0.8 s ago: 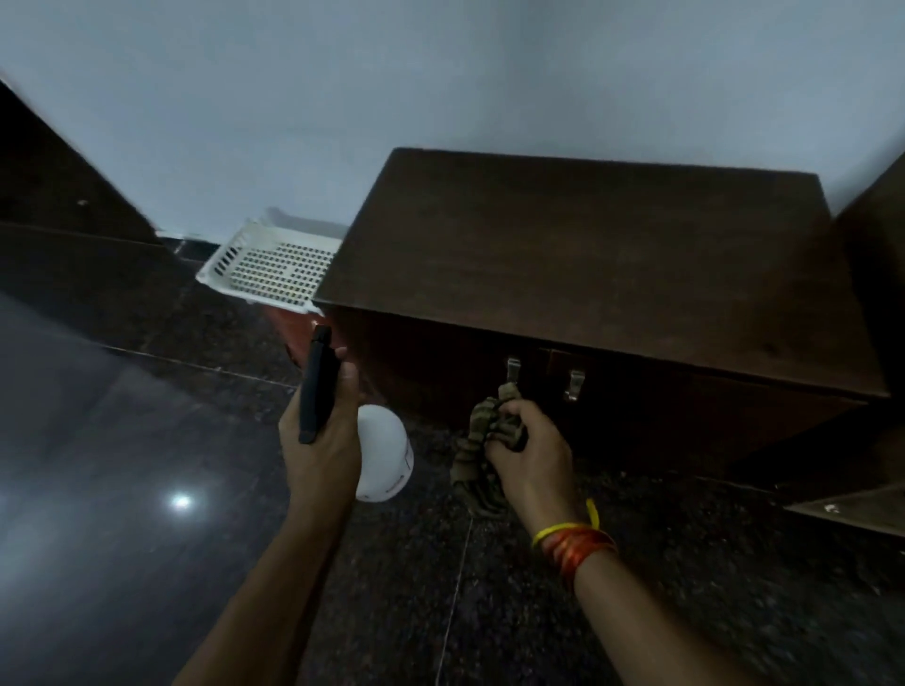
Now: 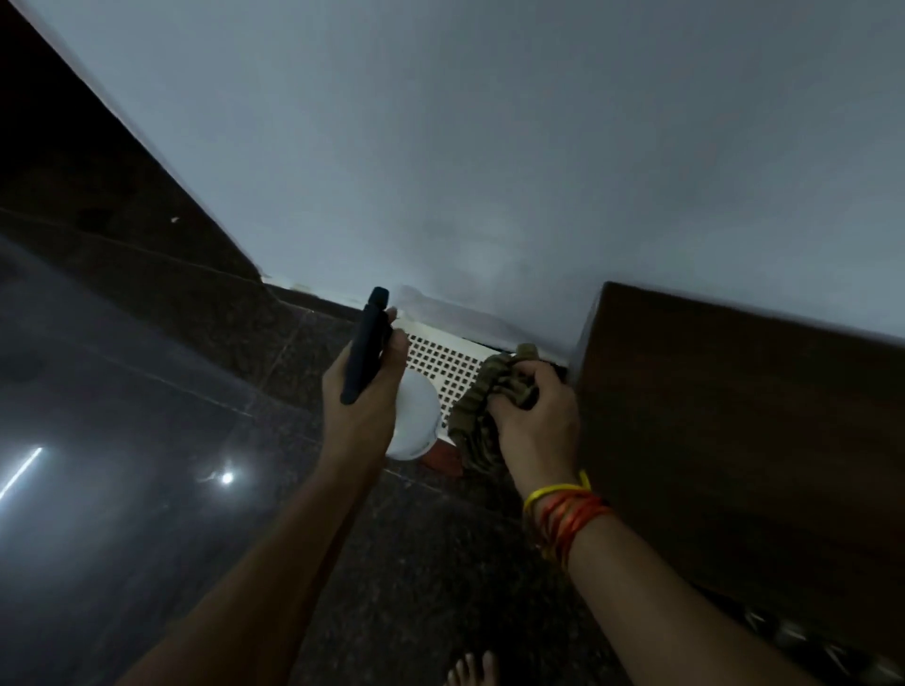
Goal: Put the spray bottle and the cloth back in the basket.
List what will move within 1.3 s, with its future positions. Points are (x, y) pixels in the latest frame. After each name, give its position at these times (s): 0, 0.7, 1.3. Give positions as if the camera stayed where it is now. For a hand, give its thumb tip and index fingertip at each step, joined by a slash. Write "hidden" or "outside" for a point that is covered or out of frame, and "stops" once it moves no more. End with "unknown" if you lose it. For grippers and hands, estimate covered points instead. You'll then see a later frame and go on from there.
white spray bottle with black nozzle: (397, 396) (402, 345) (406, 364)
olive green checked cloth: (485, 407) (455, 389) (453, 389)
left hand: (400, 336)/(400, 312) (411, 311)/(412, 297) (418, 333)/(401, 317)
right hand: (495, 396)/(506, 369) (460, 376)/(473, 368) (449, 393)/(469, 361)

